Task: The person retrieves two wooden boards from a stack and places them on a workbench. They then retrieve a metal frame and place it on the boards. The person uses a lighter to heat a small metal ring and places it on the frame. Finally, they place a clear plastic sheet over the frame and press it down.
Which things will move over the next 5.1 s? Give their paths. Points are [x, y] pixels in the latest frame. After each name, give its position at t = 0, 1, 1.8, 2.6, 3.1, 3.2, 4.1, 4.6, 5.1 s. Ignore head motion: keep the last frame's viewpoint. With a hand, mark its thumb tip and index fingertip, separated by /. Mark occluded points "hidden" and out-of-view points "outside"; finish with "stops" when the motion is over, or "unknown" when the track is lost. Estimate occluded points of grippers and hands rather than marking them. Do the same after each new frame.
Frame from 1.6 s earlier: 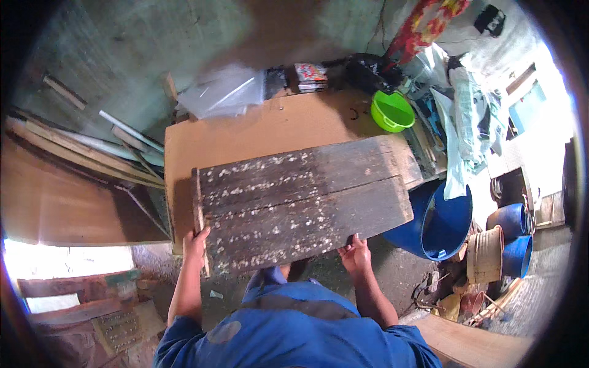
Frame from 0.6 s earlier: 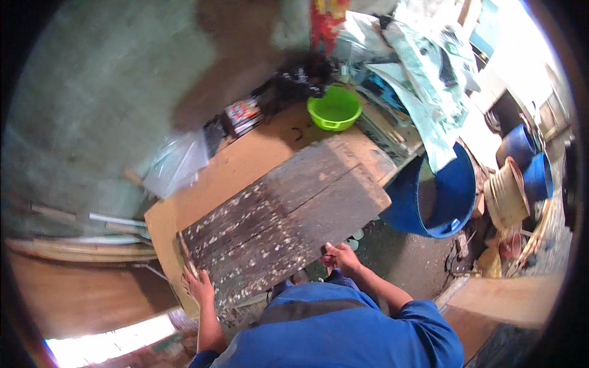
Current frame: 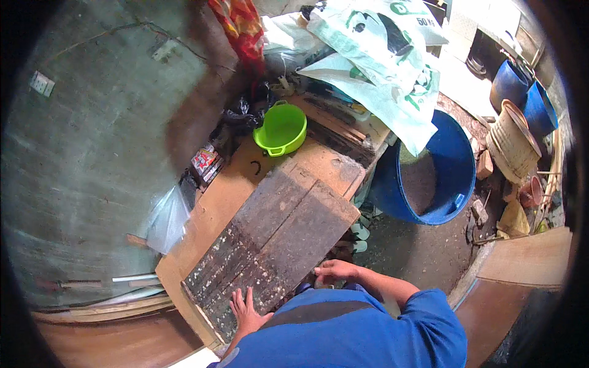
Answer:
left hand: [272, 314]/[247, 289] [276, 308]/[252, 281] [351, 300]/[361, 270] [412, 336]/[441, 318] [411, 332]/[440, 315] [415, 333]/[444, 317] [439, 362]/[465, 359] outside unknown
right hand: [316, 271]/[321, 279] [379, 264]/[384, 277] [406, 357]/[398, 362] unknown

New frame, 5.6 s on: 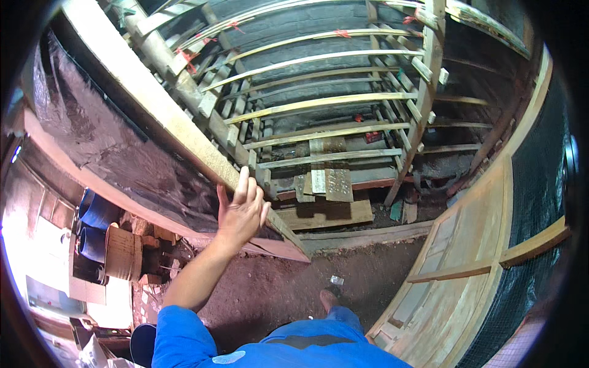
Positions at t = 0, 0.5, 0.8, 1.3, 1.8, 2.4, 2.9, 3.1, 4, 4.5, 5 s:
mesh door with drooping black plastic: [504, 258] [504, 258] [504, 258] [489, 249] [424, 167] [440, 127] [431, 90] stops
wooden door covered in black plastic: [138, 166] [106, 258] [99, 293] [97, 292] [93, 273] [94, 248] [93, 227] stops
left hand: [266, 204]/[251, 189] [220, 330]/[216, 329] [188, 363]/outside [135, 361]/[127, 360] outside [119, 335]/[119, 343] [111, 311]/[111, 318] [108, 304]/[107, 311] [105, 296]/[105, 302] stops
right hand: [392, 315]/[389, 322] [381, 311]/[386, 314] [362, 313]/[371, 314] [341, 303]/[355, 301] [303, 231]/[317, 233] [305, 192]/[313, 196] [213, 136]/[222, 132] [113, 81]/[117, 65] [101, 57]/[113, 40] [100, 46]/[112, 30] [98, 41]/[110, 22]

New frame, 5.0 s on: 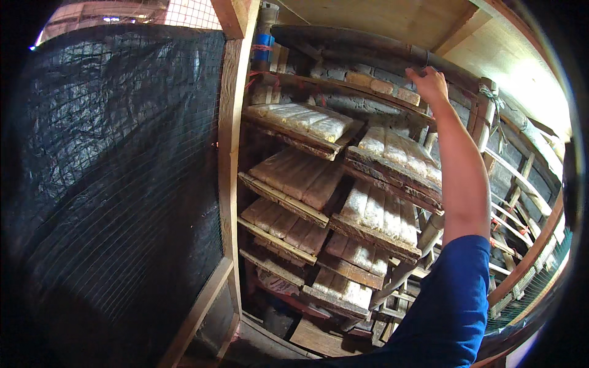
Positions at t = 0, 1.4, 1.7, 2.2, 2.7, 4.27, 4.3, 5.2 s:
narrow rectangular frame: [423, 99] [534, 228] [518, 304] outside outside outside outside outside
wooden door covered in black plastic: [138, 239] [108, 313] [111, 341] hidden outside [421, 302] [421, 306] outside
right hand: [407, 71]/[424, 71] [520, 271]/[532, 252] [500, 352]/[514, 336] unknown

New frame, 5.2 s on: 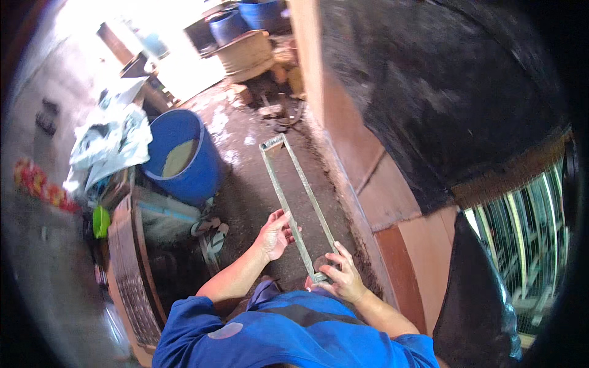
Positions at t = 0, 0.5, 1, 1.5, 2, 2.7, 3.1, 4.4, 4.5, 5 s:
dark speckled wooden board: [132, 281] [132, 281] [132, 281] [132, 281] [132, 281] [132, 281] [132, 281] [145, 283] stops
narrow rectangular frame: [299, 207] [201, 230] [170, 278] [149, 302] [147, 292] [136, 298] [134, 299] [139, 304] stops
left hand: [285, 211]/[291, 211] [203, 257]/[198, 257] [162, 314]/[160, 310] [155, 330]/[151, 325] [144, 334]/[138, 337] [220, 365]/outside [221, 363]/outside [171, 343]/[162, 349] stops
right hand: [317, 287]/[322, 271] [259, 274]/[251, 252] [126, 292]/[108, 253] [118, 282]/[117, 271] [132, 239]/[137, 241] [120, 248]/[126, 249] [116, 254]/[122, 253] [124, 270]/[125, 263] stops

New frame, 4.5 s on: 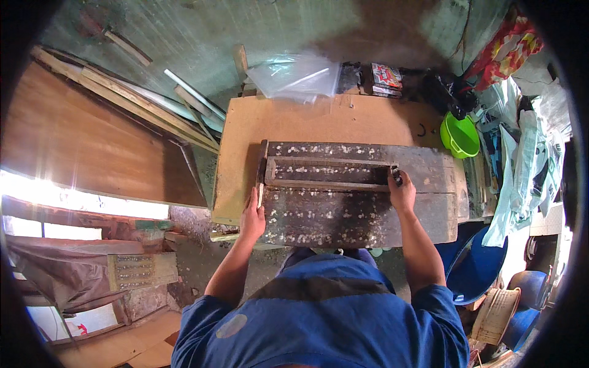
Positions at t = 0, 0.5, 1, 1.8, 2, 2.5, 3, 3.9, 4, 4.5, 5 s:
green plastic basket: [459, 136] [459, 136] [459, 136] [457, 130] [453, 128] [476, 129] [464, 139] [391, 78] [388, 73] [382, 71] [382, 71]
left hand: [262, 208]/[252, 187] [260, 206]/[253, 186] [256, 208]/[249, 186] [254, 209]/[249, 188] [254, 211]/[247, 190] [258, 210]/[250, 190] [258, 211]/[251, 192] [242, 229]/[227, 214] [239, 228]/[224, 213] [236, 195]/[224, 182] [237, 195]/[226, 184]
right hand: [391, 175]/[399, 172] [390, 179]/[401, 174] [422, 205]/[435, 202] [459, 148]/[453, 150] [454, 141]/[451, 143] [468, 146]/[468, 147] [457, 173]/[457, 170] [396, 97]/[394, 99] [393, 91]/[390, 94] [385, 98]/[383, 104] [416, 143]/[421, 144]

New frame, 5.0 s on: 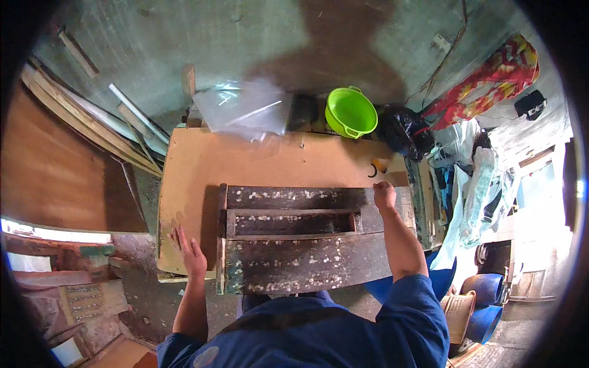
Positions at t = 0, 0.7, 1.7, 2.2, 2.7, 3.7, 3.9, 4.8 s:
small black curved ring piece: [375, 170] [366, 169] [401, 249] [362, 251] [354, 261] [395, 252] [392, 253] [395, 258]
orange lighter: [380, 165] [380, 165] [380, 165] [376, 162] [372, 160] [402, 252] [397, 261] [390, 263]
left hand: [191, 239]/[180, 226] [196, 288]/[184, 273] [381, 261]/[387, 265] [342, 266]/[343, 267] [330, 280]/[330, 275] [371, 266]/[370, 265] [370, 266]/[369, 267] [372, 273]/[371, 273]
right hand: [373, 184]/[377, 184] [368, 173]/[369, 172] [398, 254]/[392, 251] [372, 174]/[377, 164] [376, 165]/[379, 158] [407, 255]/[393, 251] [408, 255]/[393, 252] [397, 249]/[389, 258]

